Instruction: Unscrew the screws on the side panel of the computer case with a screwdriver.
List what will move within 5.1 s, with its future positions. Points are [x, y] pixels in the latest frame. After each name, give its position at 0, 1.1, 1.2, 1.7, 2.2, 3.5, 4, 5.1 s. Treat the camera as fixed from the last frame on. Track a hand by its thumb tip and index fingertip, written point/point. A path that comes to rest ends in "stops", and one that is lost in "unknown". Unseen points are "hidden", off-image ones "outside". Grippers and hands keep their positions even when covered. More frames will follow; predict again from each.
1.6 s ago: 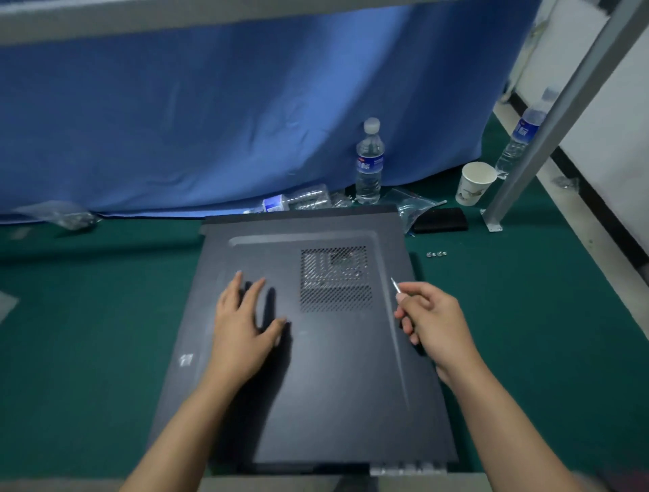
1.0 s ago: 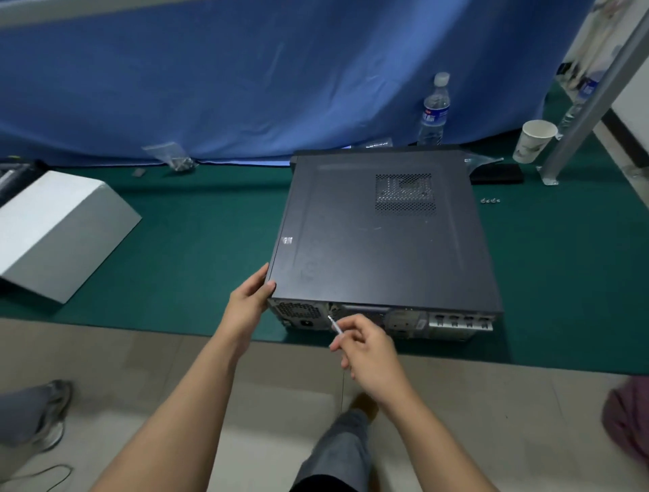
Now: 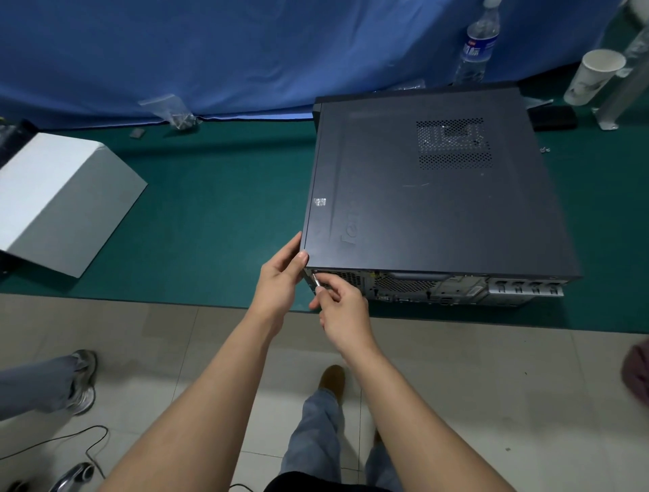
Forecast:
small silver screwdriver: [319, 286] [323, 305] [322, 304] [318, 306] [313, 294] [319, 302] stops
right hand: [319, 284]/[311, 273] [318, 285]/[307, 277] [318, 286]/[307, 277] [313, 288]/[303, 290] [312, 288]/[297, 289] [317, 296]/[294, 301] [307, 297]/[301, 303] [317, 293]/[298, 299]

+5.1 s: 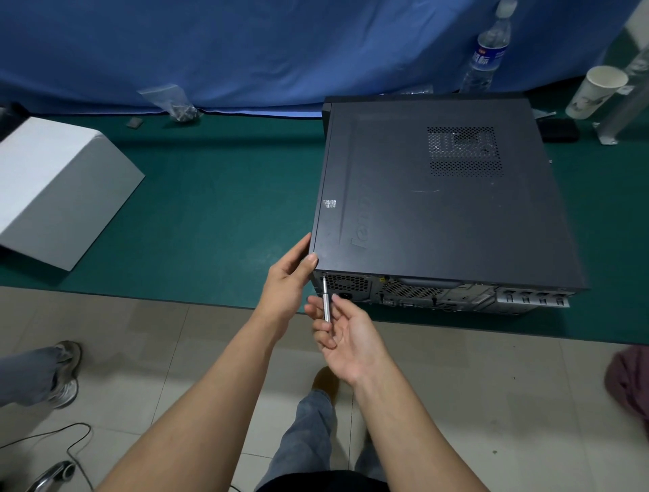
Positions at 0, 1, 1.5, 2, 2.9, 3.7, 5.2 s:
left hand: [315, 256]/[314, 232] [315, 256]/[314, 233] [315, 257]/[314, 234] [315, 257]/[314, 234] [314, 256]/[313, 237] [316, 282]/[337, 284] [316, 280]/[335, 281]

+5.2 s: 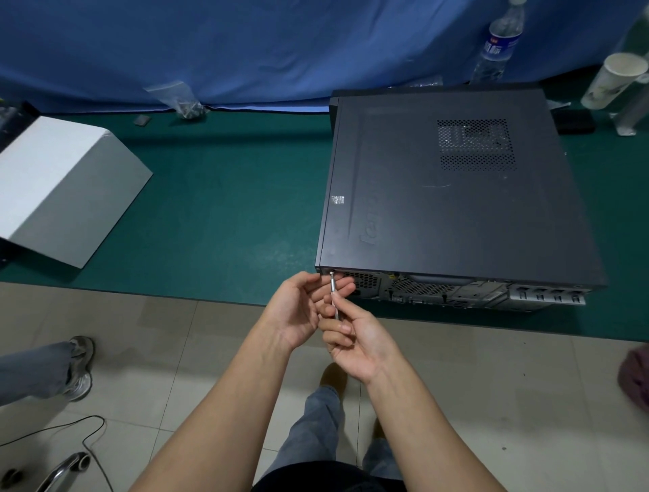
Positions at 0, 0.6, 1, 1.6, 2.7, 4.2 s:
small silver screwdriver: [336, 302] [336, 302] [336, 301] [337, 301] [337, 302] [350, 300]
right hand: [328, 290]/[324, 297] [328, 290]/[322, 295] [330, 290]/[324, 296] [330, 291]/[325, 295] [331, 292]/[320, 297] [343, 289]/[331, 293]

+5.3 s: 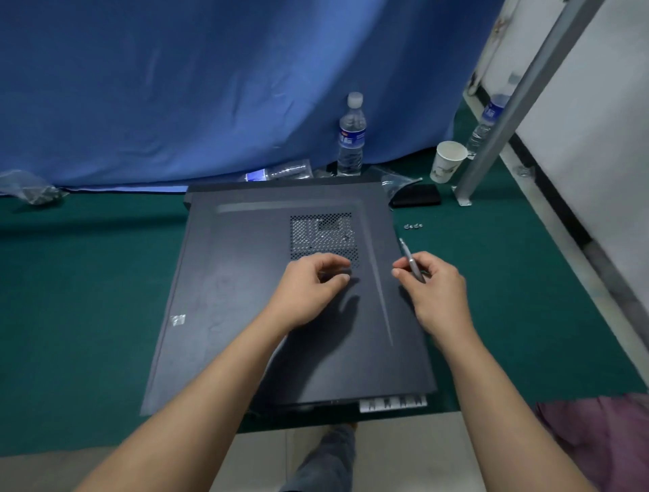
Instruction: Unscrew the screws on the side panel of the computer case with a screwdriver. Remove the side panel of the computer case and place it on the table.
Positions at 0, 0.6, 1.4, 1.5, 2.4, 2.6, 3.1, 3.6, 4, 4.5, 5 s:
small silver screwdriver: [413, 264] [433, 227] [435, 219] [441, 213] [323, 379] [280, 448] [215, 471] [250, 480] [269, 467] [271, 447] [269, 444]
left hand: [344, 276]/[351, 266] [386, 210]/[372, 187] [385, 212]/[370, 191] [385, 211]/[370, 189] [180, 414]/[141, 368] [158, 416]/[149, 385] [158, 404]/[166, 391] [154, 402]/[168, 378] [155, 402]/[164, 375] [150, 402]/[168, 379] [147, 397]/[170, 384]
right hand: [394, 268]/[395, 268] [428, 229]/[427, 232] [430, 219]/[431, 216] [437, 211]/[435, 210] [326, 387]/[317, 376] [285, 453]/[271, 450] [218, 472]/[208, 462] [244, 445]/[231, 446] [268, 399]/[262, 415] [267, 387]/[269, 404] [268, 389]/[268, 406]

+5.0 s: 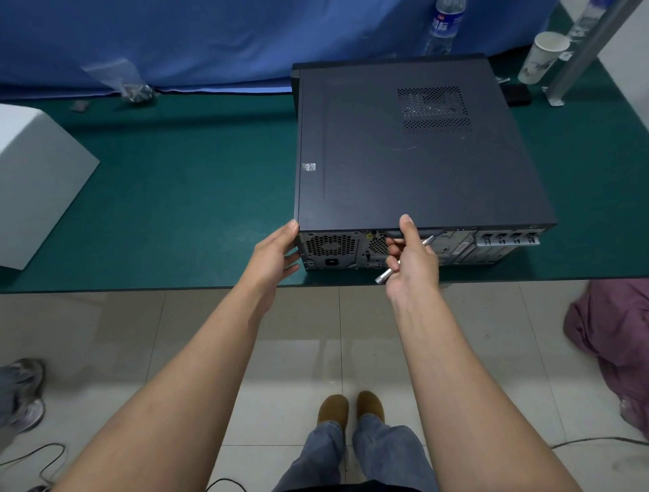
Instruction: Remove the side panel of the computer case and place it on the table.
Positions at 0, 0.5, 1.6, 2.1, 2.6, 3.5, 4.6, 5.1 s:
small silver screwdriver: [400, 263] [384, 270] [402, 274] [416, 251] [484, 177] outside outside outside
dark grey vented computer side panel: [410, 143] [411, 144] [411, 148] [416, 130] [460, 106] outside [636, 195] [607, 204]
left hand: [295, 222]/[304, 223] [342, 209]/[351, 234] [357, 219]/[361, 236] [356, 186]/[363, 200] [330, 126]/[308, 103] outside [564, 231]/[544, 223] [547, 251]/[535, 241]
right hand: [399, 218]/[399, 233] [398, 210]/[396, 230] [400, 225]/[406, 236] [442, 189]/[444, 205] [496, 101]/[505, 118] outside outside outside/[635, 262]

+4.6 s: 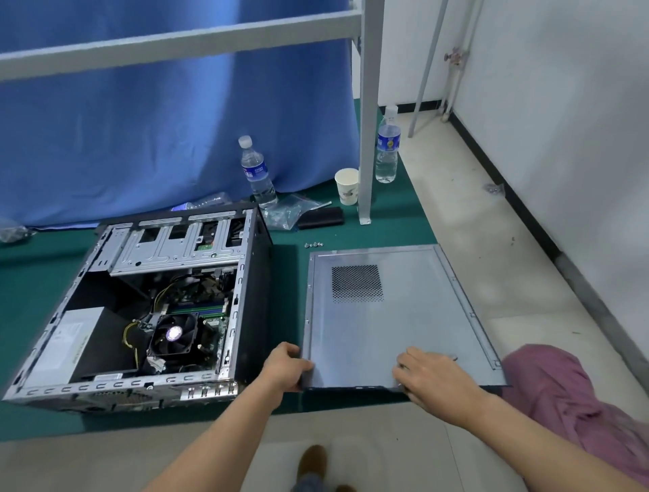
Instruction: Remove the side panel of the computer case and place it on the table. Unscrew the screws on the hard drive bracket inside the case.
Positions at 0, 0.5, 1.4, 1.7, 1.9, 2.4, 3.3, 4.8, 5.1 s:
small silver screwdriver: [452, 359] [452, 381] [328, 308] [322, 286] [320, 283] [282, 237] [208, 220] [192, 217] [191, 216]
left hand: [311, 362]/[301, 352] [318, 377]/[306, 367] [264, 296]/[259, 261] [251, 282]/[265, 263] [252, 283]/[265, 266] [235, 261]/[242, 240] [197, 247]/[193, 218] stops
right hand: [428, 407]/[419, 395] [410, 392]/[402, 382] [330, 310]/[320, 304] [328, 294]/[321, 290] [330, 292]/[321, 288] [283, 240]/[282, 235] [202, 218]/[200, 220] [184, 217]/[190, 223] [183, 221]/[188, 222]

